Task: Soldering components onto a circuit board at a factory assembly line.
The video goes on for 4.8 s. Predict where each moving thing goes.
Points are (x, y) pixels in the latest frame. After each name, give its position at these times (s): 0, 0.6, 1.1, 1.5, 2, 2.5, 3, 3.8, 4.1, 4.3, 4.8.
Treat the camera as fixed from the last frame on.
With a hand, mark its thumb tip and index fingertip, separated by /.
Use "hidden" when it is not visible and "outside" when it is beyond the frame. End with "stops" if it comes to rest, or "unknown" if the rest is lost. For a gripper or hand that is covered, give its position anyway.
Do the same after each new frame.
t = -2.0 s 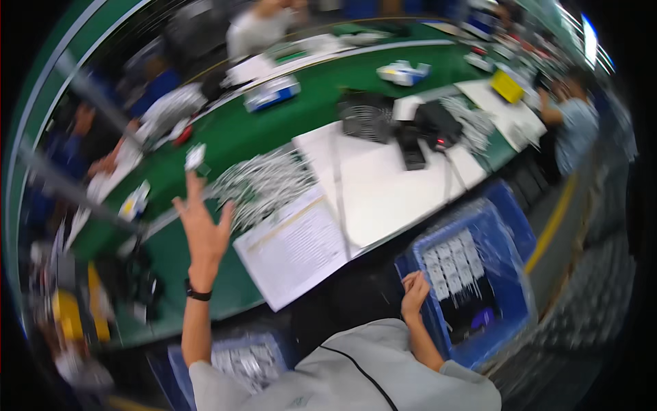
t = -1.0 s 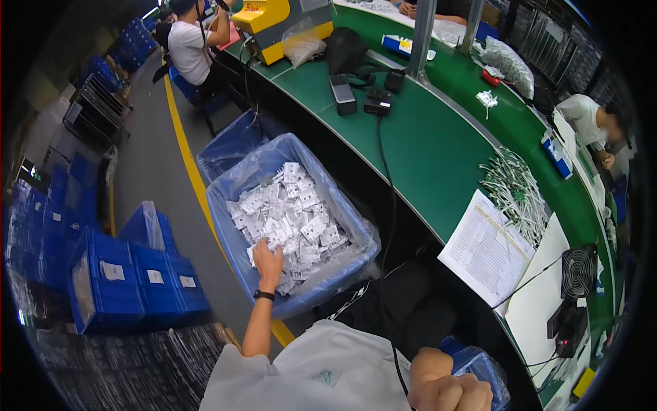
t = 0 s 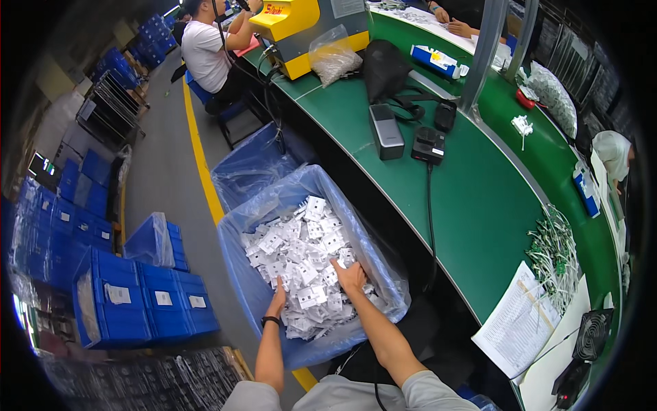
bunch of white plastic housings: hidden (311, 295) (316, 297) (316, 302) (323, 305) (324, 297) (328, 300) (329, 296) (324, 287) (318, 283) (322, 240)
left hand: (279, 274)/(282, 279) (283, 280)/(291, 283) (283, 286)/(286, 280) (298, 288)/(306, 293) (313, 289)/(316, 288) (318, 294)/(318, 291) (322, 302)/(313, 294) (327, 308)/(316, 295) (323, 302)/(301, 288) (317, 299)/(292, 283) (324, 282)/(288, 250)
right hand: (332, 260)/(359, 259) (321, 269)/(343, 259) (313, 277)/(333, 266) (315, 290)/(332, 279) (318, 288)/(349, 272) (323, 290)/(334, 278) (325, 293)/(335, 278) (328, 296)/(336, 275) (323, 291)/(330, 268) (317, 289)/(326, 261) (331, 277)/(344, 227)

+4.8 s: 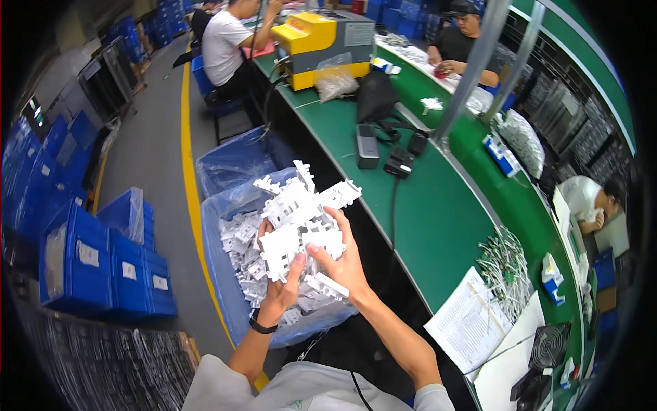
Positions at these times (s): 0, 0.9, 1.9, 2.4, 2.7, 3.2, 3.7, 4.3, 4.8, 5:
bunch of white plastic housings: (301, 224) (449, 184) (453, 199) (435, 199) (432, 201) (440, 195) stops
left hand: (299, 256)/(272, 226) (441, 188)/(433, 163) (451, 176)/(424, 138) (433, 271)/(418, 219) (436, 258)/(417, 212) (439, 247)/(422, 200) (336, 300)/(319, 272) (253, 257)/(238, 265) (249, 253)/(251, 260) (250, 253)/(249, 259)
right hand: (309, 247)/(325, 209) (457, 186)/(465, 177) (480, 186)/(494, 183) (443, 167)/(447, 161) (436, 166)/(436, 165) (484, 194)/(483, 200) (465, 199)/(482, 204) (287, 235)/(302, 218) (287, 255)/(299, 238) (289, 252)/(302, 235)

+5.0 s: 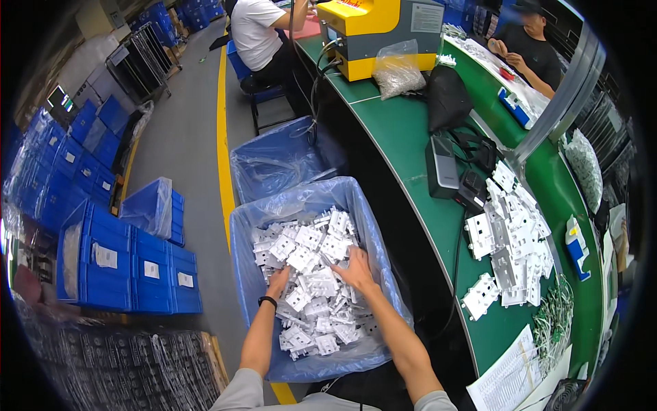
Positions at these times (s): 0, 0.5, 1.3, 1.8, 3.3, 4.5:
bunch of white plastic housings: (316, 278) (315, 287) (315, 297) (317, 297) (322, 292) (321, 289)
left hand: (286, 263)/(284, 267) (291, 267)/(287, 273) (305, 293)/(283, 284) (308, 287)/(294, 282) (314, 279)/(296, 269) (314, 283)/(309, 278)
right hand: (330, 270)/(346, 250) (335, 276)/(349, 267) (325, 288)/(345, 271) (327, 292)/(354, 273) (330, 292)/(360, 278) (329, 296)/(359, 281)

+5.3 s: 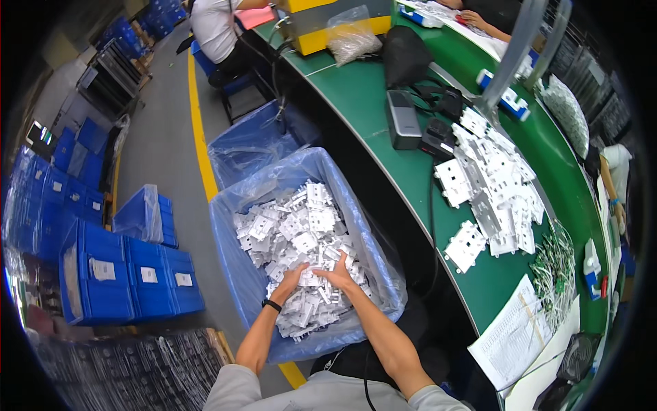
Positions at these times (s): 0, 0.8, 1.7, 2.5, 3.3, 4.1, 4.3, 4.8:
bunch of white plastic housings: (316, 262) (308, 245) (503, 139) (489, 139) (485, 161) (502, 189) stops
left hand: (305, 264)/(299, 269) (302, 258)/(298, 242) (498, 162)/(472, 102) (487, 129)/(483, 95) (465, 80)/(447, 75) (540, 127)/(539, 128) (533, 385)/(563, 383) unknown
right hand: (311, 271)/(339, 251) (312, 260)/(339, 225) (516, 173)/(560, 140) (503, 171)/(543, 146) (520, 188)/(529, 181) (547, 225)/(555, 212) (561, 260)/(567, 252) (560, 355)/(570, 353)

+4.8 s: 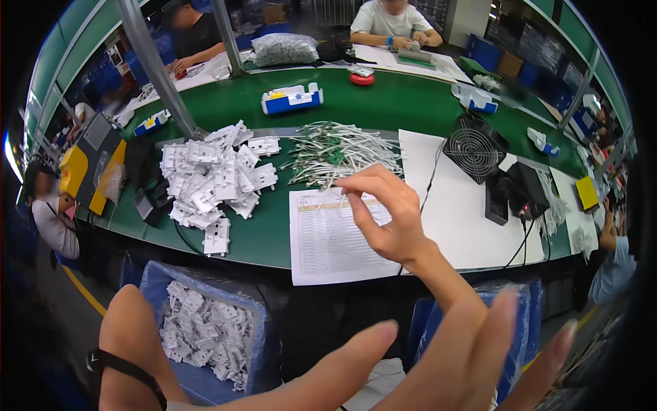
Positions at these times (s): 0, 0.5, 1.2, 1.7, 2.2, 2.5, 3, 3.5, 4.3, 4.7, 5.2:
white plastic housing: hidden hidden hidden hidden hidden hidden (223, 114) (259, 93) (346, 149) (346, 159) (322, 164)
small green circuit board with white wires: hidden hidden hidden hidden hidden hidden hidden hidden (368, 115) (365, 107) (350, 107)
small green circuit board with white wires: hidden hidden hidden hidden hidden hidden hidden hidden (361, 115) (359, 108) (345, 105)
left hand: outside/(455, 389) (482, 364)/(518, 338) (316, 113)/(301, 109) (241, 134)/(227, 130) (244, 117)/(224, 122) (229, 141)/(216, 141) (229, 122)/(216, 112) (268, 84)/(263, 96) (353, 114)/(353, 121) (357, 111)/(357, 127) (340, 103)/(346, 127)
right hand: (351, 197)/(343, 184) (410, 189)/(402, 174) (437, 233)/(434, 222) (457, 245)/(452, 242) (465, 252)/(460, 248) (461, 251)/(455, 248) (435, 236)/(431, 230) (345, 165)/(336, 155) (375, 109)/(373, 109) (369, 104)/(370, 109) (355, 97)/(351, 116)

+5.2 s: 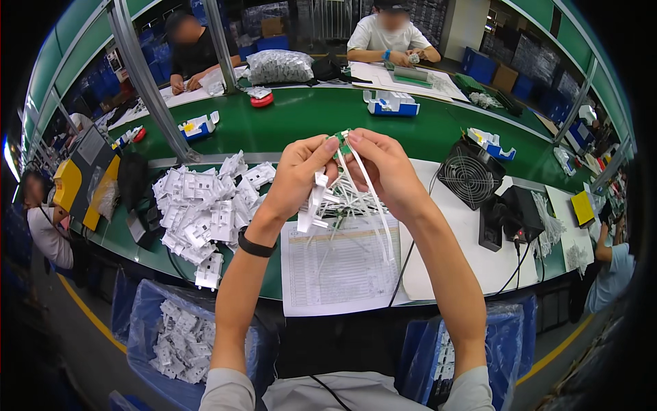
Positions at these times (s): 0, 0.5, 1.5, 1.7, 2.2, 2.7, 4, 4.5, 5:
white plastic housing: (314, 203) (318, 209) (329, 213) (329, 202) (357, 181) (351, 203) (353, 234) (373, 238) (412, 212)
small green circuit board with white wires: (344, 143) (347, 161) (394, 174) (393, 180) (395, 186) (385, 192) (374, 224) (392, 228) (430, 210)
small green circuit board with white wires: (339, 141) (339, 161) (338, 176) hidden hidden hidden hidden hidden hidden
left hand: (333, 139)/(339, 163) (337, 155)/(340, 179) (339, 173)/(327, 197) (325, 160)/(311, 186) (345, 180)/(355, 172) (332, 173)/(366, 193) (353, 193)/(369, 242) (357, 203)/(385, 224) (425, 204)/(422, 201)
right hand: (350, 133)/(344, 153) (354, 153)/(343, 167) (395, 174)/(386, 190) (392, 181)/(386, 187) (397, 190)/(393, 188) (387, 196)/(386, 193) (380, 223)/(382, 222) (396, 229)/(393, 227) (447, 223)/(443, 224)

